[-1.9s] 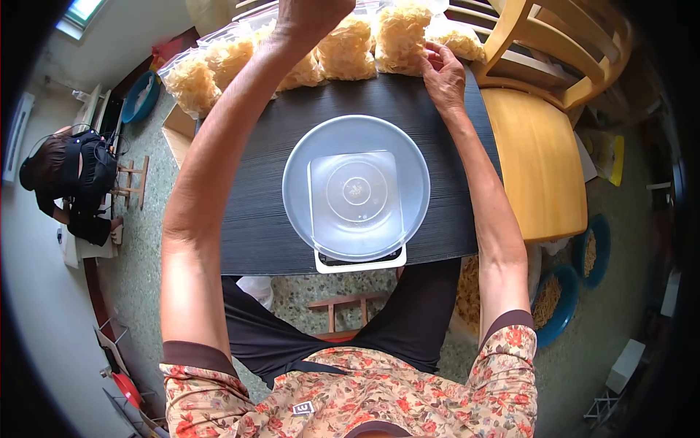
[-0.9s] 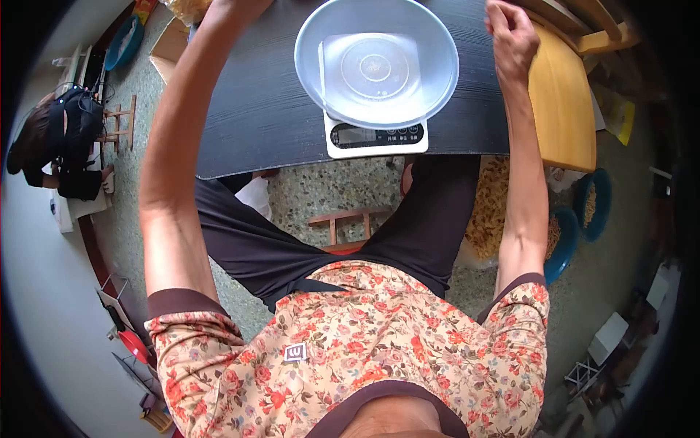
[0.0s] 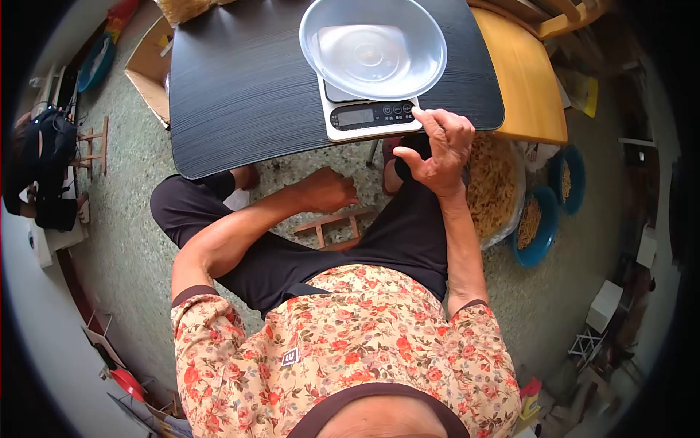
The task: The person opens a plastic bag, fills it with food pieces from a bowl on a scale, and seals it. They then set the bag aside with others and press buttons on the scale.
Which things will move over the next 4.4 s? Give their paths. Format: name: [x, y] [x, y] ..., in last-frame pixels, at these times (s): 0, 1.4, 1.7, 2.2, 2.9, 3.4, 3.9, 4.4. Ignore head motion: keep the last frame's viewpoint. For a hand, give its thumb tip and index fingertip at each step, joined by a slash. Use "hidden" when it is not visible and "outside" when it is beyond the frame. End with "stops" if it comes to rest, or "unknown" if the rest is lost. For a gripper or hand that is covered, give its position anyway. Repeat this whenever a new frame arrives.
left hand: [356, 206]/[346, 197] [352, 209]/[343, 203] [347, 205]/[343, 201] [351, 210]/[345, 201] [325, 199]/[322, 187] [334, 207]/[329, 195] stops
right hand: [392, 150]/[419, 112] [392, 135]/[408, 108] [393, 139]/[409, 111] [450, 152]/[455, 139] [472, 204]/[473, 201] [451, 201]/[453, 199] [468, 176]/[470, 176] [399, 144]/[423, 111]

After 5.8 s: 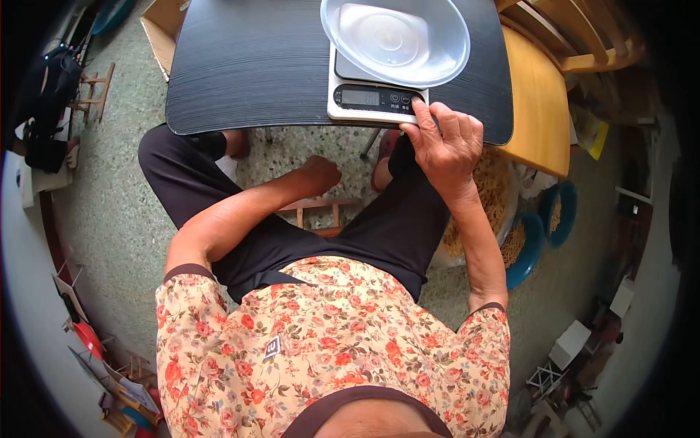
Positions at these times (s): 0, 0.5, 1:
right hand: [404, 126]/[419, 102] [462, 196]/[472, 189] [441, 186]/[450, 176]

